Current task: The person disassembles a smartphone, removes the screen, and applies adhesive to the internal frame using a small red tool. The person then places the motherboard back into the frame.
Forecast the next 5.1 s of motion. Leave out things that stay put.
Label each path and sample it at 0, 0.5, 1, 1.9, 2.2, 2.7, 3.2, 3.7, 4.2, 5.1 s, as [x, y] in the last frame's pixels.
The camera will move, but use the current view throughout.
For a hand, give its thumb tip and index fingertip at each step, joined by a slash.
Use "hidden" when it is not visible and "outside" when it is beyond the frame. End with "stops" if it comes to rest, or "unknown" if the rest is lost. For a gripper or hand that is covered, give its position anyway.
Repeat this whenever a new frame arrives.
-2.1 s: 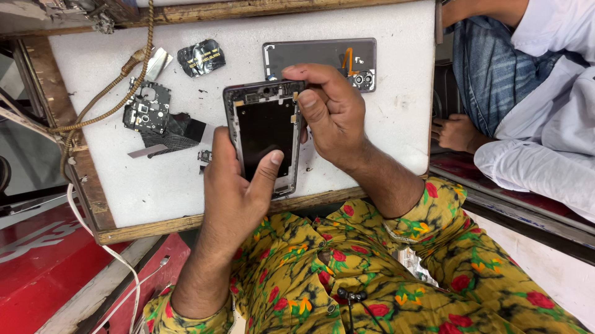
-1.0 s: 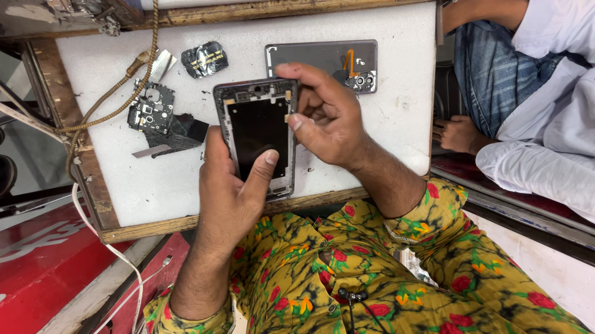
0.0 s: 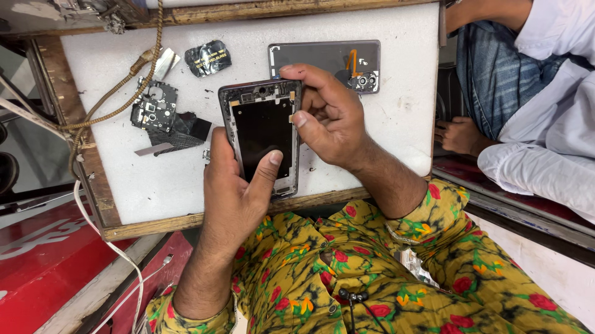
opened smartphone frame with black inner panel: [263, 138] [268, 141] [268, 141] [278, 143] [269, 142] [261, 141] [274, 144] [271, 141] [271, 142] [260, 150]
left hand: [276, 152]/[250, 130] [279, 154]/[255, 136] [282, 156]/[257, 138] [287, 157]/[263, 146] [281, 156]/[256, 140] [274, 152]/[252, 135] [283, 157]/[260, 144] [283, 157]/[256, 145] [281, 156]/[256, 144] [268, 165]/[240, 147]
right hand: [302, 113]/[291, 73] [305, 108]/[297, 79] [308, 106]/[296, 80] [323, 86]/[307, 85] [307, 109]/[299, 84] [304, 107]/[293, 83] [320, 88]/[304, 87] [310, 87]/[304, 88] [313, 94]/[304, 87] [298, 103]/[313, 99]

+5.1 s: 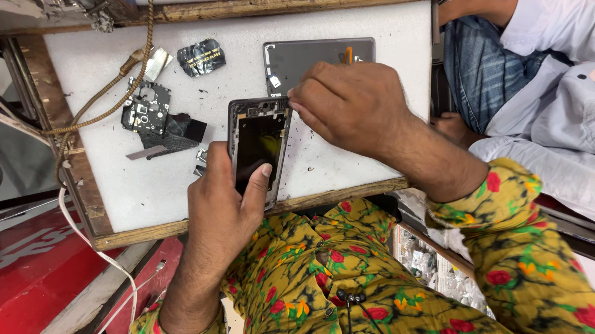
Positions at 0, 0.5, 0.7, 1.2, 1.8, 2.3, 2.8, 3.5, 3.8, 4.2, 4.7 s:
opened smartphone frame with black inner panel: [258, 151] [252, 146] [234, 149] [272, 160] [274, 159] stops
left hand: [266, 166]/[238, 149] [266, 162]/[238, 153] [251, 162]/[222, 138] [284, 178]/[259, 161] [286, 174]/[261, 165] [285, 171]/[262, 162] [285, 170]/[261, 162] [286, 170]/[261, 160] [285, 170]/[261, 161] [287, 171]/[263, 161] [291, 174]/[265, 162]
right hand: [295, 103]/[309, 99] [276, 119]/[297, 109] [310, 148]/[316, 149] [307, 144]/[312, 86] [308, 122]/[297, 97] [304, 124]/[294, 99] [306, 117]/[296, 96] stops

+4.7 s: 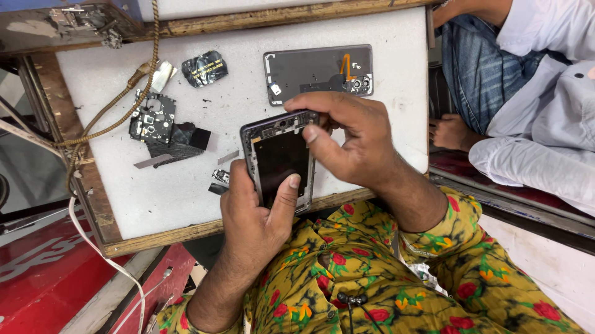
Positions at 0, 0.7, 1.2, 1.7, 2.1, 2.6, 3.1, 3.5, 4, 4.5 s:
opened smartphone frame with black inner panel: [281, 163] [282, 164] [285, 164] [285, 165] [268, 157] [280, 140] [240, 148] [259, 160] [273, 160] [273, 159]
left hand: [295, 178]/[268, 167] [295, 178]/[269, 168] [298, 178]/[270, 169] [297, 179]/[271, 170] [281, 172]/[252, 163] [272, 168]/[263, 163] [261, 166]/[231, 166] [275, 179]/[245, 179] [284, 176]/[257, 171] [283, 175]/[259, 173]
right hand: [310, 124]/[300, 105] [310, 112]/[297, 103] [315, 114]/[303, 104] [316, 118]/[302, 108] [307, 107]/[301, 85] [300, 97]/[308, 99] [307, 150]/[308, 146] [303, 118]/[281, 88] [303, 115]/[282, 102] [306, 115]/[284, 106]

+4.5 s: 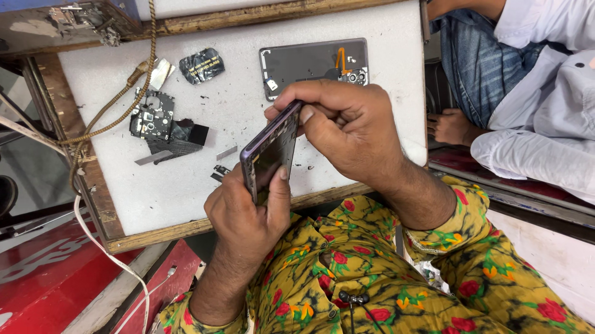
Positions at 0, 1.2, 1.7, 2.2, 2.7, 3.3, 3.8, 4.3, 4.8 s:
opened smartphone frame with black inner panel: [272, 154] [269, 154] [274, 154] [277, 152] [259, 148] [270, 171] [283, 165] [293, 155] [285, 142]
left hand: [282, 170]/[259, 168] [281, 169]/[256, 168] [284, 169]/[260, 169] [286, 169]/[261, 165] [275, 164]/[250, 163] [282, 184]/[265, 153] [292, 177]/[278, 149] [261, 160]/[240, 125] [262, 124]/[255, 101]
right hand: [305, 110]/[282, 101] [302, 120]/[281, 104] [306, 117]/[288, 106] [308, 115]/[286, 101] [329, 109]/[316, 113] [346, 90]/[338, 32] [318, 82]/[247, 90] [323, 78]/[271, 92] [318, 78]/[284, 114]

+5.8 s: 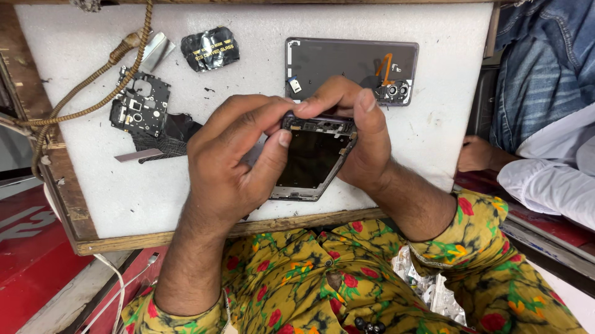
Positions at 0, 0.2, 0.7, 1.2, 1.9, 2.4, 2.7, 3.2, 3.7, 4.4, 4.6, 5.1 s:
opened smartphone frame with black inner panel: [310, 158] [310, 161] [311, 166] [314, 168] stops
left hand: [286, 129]/[289, 103] [297, 120]/[289, 109] [291, 129]/[287, 109] [288, 135]/[288, 117] [282, 140]/[286, 116] [288, 141]/[270, 134] [286, 150]/[278, 128] [285, 147]/[278, 129] [286, 149]/[269, 134] [281, 141]/[274, 127] stops
right hand: [373, 95]/[316, 124] [367, 95]/[318, 125] [372, 93]/[318, 119] [372, 90]/[316, 121] [352, 78]/[298, 107] [337, 86]/[290, 109] [332, 90]/[293, 110] [331, 90]/[289, 107] [330, 90]/[289, 109] [331, 88]/[292, 107] [327, 87]/[293, 112] [334, 91]/[294, 109]

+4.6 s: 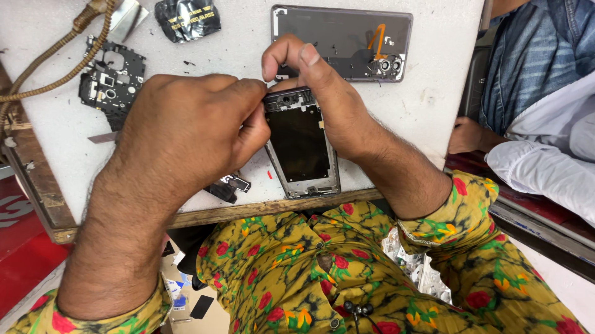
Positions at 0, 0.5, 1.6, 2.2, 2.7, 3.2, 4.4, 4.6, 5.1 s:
left hand: [263, 114]/[253, 100] [260, 116]/[254, 97] [261, 117]/[258, 99] [265, 118]/[260, 107] [278, 122]/[267, 97] [257, 126]/[238, 120] [267, 122]/[256, 114] [254, 132]/[258, 109] [267, 119]/[265, 103]
right hand: [311, 51]/[275, 83] [317, 53]/[277, 80] [328, 54]/[282, 77] [326, 44]/[283, 86] [330, 47]/[287, 78] [349, 25]/[302, 71] [335, 46]/[290, 84] [333, 48]/[289, 84] [335, 41]/[299, 84]

